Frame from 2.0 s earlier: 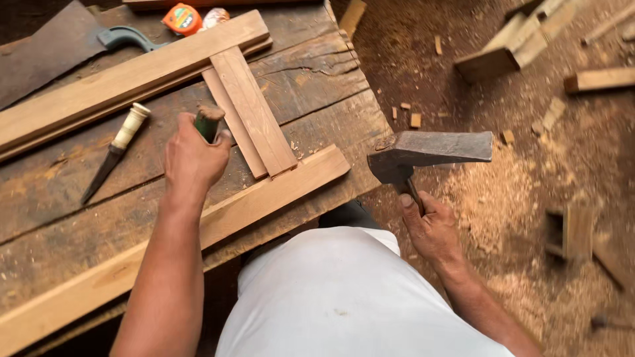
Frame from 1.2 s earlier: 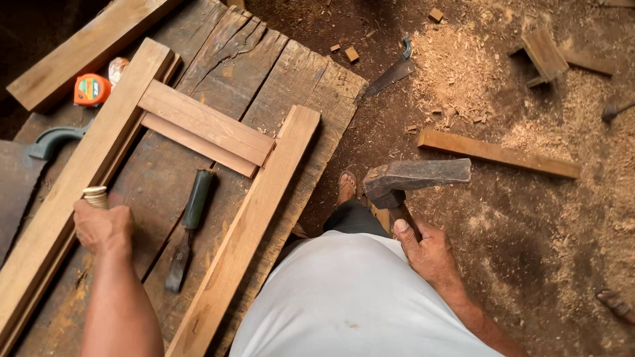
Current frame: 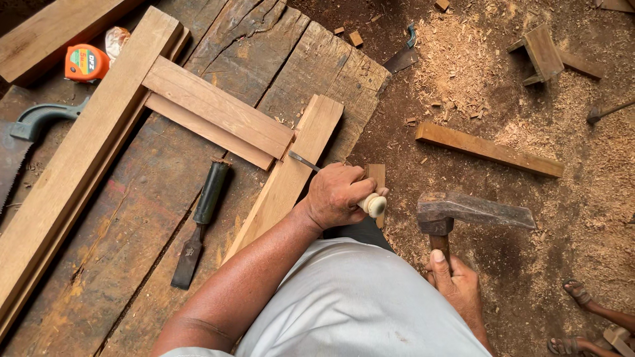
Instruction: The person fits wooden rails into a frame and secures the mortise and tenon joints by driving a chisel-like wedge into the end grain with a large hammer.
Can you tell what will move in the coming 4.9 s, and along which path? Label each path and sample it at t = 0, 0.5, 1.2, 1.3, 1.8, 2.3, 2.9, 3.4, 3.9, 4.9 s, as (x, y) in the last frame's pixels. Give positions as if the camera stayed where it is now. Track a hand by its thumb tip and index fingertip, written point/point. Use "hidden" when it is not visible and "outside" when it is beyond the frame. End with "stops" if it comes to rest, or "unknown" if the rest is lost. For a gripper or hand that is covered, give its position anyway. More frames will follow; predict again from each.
steel adze hammer with wooden handle: (446, 220) (446, 217) (485, 232) (402, 192) (431, 173) (455, 195) (408, 208) (387, 195) (400, 148) (418, 162)
narrow chisel with cream handle: (340, 185) (328, 184) (312, 177) (304, 176) (345, 160) (343, 179) (345, 172) (502, 162) outside (473, 132)
left hand: (381, 199)/(365, 195) (379, 187)/(358, 191) (361, 160)/(349, 164) (357, 162)/(343, 161) (348, 162)/(326, 162) (369, 193)/(355, 189) (366, 175)/(349, 178) (333, 165)/(320, 163) (295, 102)/(286, 107) (358, 149)/(346, 147)
right hand: (438, 254)/(429, 275) (440, 253)/(434, 273) (405, 219)/(411, 221) (403, 210)/(408, 212) (406, 209)/(415, 214) (421, 228)/(437, 251) (405, 227)/(408, 227) (388, 188)/(390, 192) (389, 189)/(397, 190) (398, 199)/(404, 201)

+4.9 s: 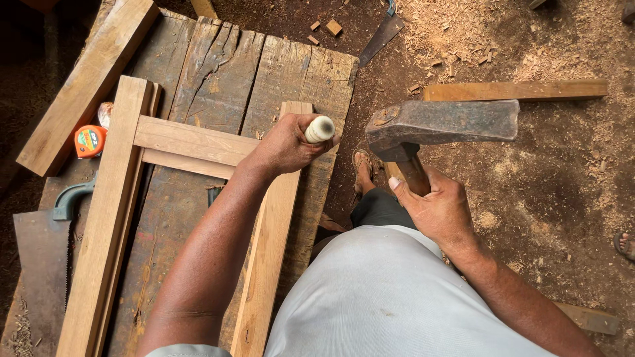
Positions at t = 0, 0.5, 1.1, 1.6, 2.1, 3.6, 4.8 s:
steel adze hammer with wooden handle: (409, 139) (402, 136) (341, 117) (402, 121) (378, 136) (417, 123) (410, 110)
narrow chisel with cream handle: (303, 137) (299, 136) (243, 117) (298, 130) (301, 140) (305, 132) (298, 116)
left hand: (340, 140)/(330, 140) (330, 141)/(321, 141) (273, 101)/(274, 114) (333, 130)/(318, 139) (335, 146)/(332, 142) (343, 134)/(336, 132) (334, 112)/(320, 119)
right hand: (394, 182)/(403, 183) (387, 164)/(393, 167) (376, 158)/(386, 159) (393, 166)/(405, 167) (387, 162)/(390, 160) (398, 167)/(412, 176) (391, 160)/(403, 165)

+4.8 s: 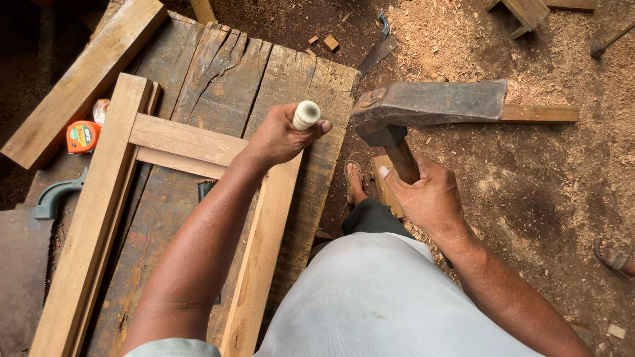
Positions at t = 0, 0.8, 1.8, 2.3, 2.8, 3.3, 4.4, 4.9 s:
steel adze hammer with wooden handle: (401, 124) (400, 128) (387, 136) (375, 129) (403, 131) (402, 137) (364, 121) (402, 128)
narrow chisel with cream handle: (295, 127) (297, 132) (299, 142) (258, 124) (297, 134) (301, 146) (267, 132) (297, 133)
left hand: (330, 124)/(315, 131) (333, 132)/(321, 136) (330, 142)/(323, 142) (285, 108)/(280, 118) (331, 132)/(317, 138) (337, 147)/(330, 145) (300, 120)/(291, 131) (330, 131)/(316, 136)
right hand: (383, 171)/(395, 175) (381, 174)/(392, 178) (388, 170)/(398, 181) (376, 178)/(394, 186) (387, 179)/(398, 185) (381, 176)/(389, 172) (371, 174)/(386, 179) (385, 181)/(399, 188)

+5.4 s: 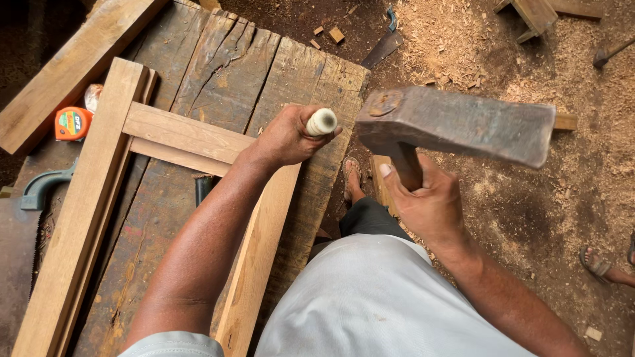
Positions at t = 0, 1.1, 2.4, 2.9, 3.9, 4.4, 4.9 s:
steel adze hammer with wooden handle: (415, 137) (418, 164) (350, 165) (364, 165) (421, 153) (320, 123) (400, 46)
narrow chisel with cream handle: (304, 132) (219, 139) (245, 173) (341, 194) (284, 148) (275, 135) (267, 122)
left hand: (339, 134)/(333, 131) (244, 124)/(238, 130) (268, 170)/(262, 152) (379, 206)/(366, 193) (315, 125)/(305, 141) (301, 123)/(292, 110) (296, 103)/(284, 118)
right hand: (386, 169)/(394, 175) (388, 176)/(391, 162) (360, 195)/(372, 199) (376, 203)/(379, 197) (385, 163)/(387, 145) (377, 127)/(380, 131) (387, 107)/(402, 112)

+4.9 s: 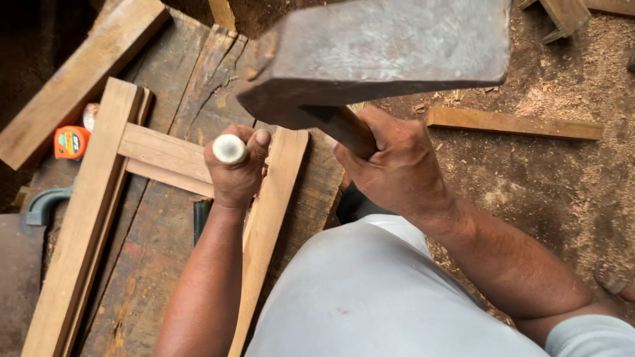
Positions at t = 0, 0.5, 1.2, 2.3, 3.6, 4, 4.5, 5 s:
steel adze hammer with wooden handle: (337, 84) (345, 108) (307, 130) (287, 135) (350, 125) (345, 183) (346, 193) (353, 193)
narrow chisel with cream handle: (236, 156) (242, 150) (254, 153) hidden (241, 149) (197, 176) (201, 190) (207, 186)
left hand: (263, 135)/(255, 150) (270, 128)/(259, 144) (283, 136)/(276, 136) (287, 142)/(284, 134) (270, 133)/(259, 153) (216, 164)/(181, 159) (218, 179)/(193, 172) (229, 166)/(223, 176)
right hand: (332, 142)/(348, 146) (342, 161)/(355, 165) (335, 155)/(347, 160) (347, 154)/(352, 146) (359, 176)/(373, 178) (352, 208)/(362, 205) (359, 223)/(368, 216) (365, 226)/(374, 226)

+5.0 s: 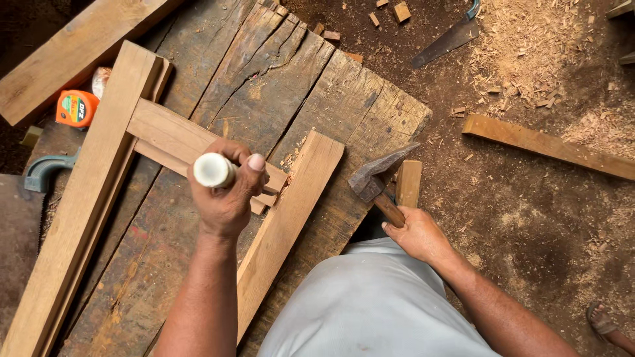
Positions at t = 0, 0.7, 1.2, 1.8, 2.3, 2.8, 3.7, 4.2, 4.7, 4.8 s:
steel adze hammer with wooden handle: (377, 188) (376, 180) (286, 159) (295, 147) (392, 128) (398, 143) (311, 144) (412, 122) (359, 158) (307, 153)
narrow chisel with cream handle: (230, 177) (296, 194) hidden hidden (250, 152) (271, 157) (267, 177) (255, 161) (267, 171) hidden
left hand: (257, 157)/(249, 165) (324, 170)/(309, 185) (296, 141)/(288, 130) (288, 147)/(282, 134) (278, 127)/(271, 139) (307, 135)/(290, 152) (301, 149)/(293, 133) (288, 141)/(275, 153) (312, 158)/(303, 155) (313, 158)/(310, 144)
right hand: (384, 226)/(393, 226) (383, 216)/(393, 218) (360, 181)/(374, 181) (377, 159)/(373, 165) (396, 184)/(408, 185) (390, 193)/(408, 200) (378, 180)/(380, 187) (398, 181)/(403, 177) (377, 184)/(386, 189) (377, 178)/(382, 185)

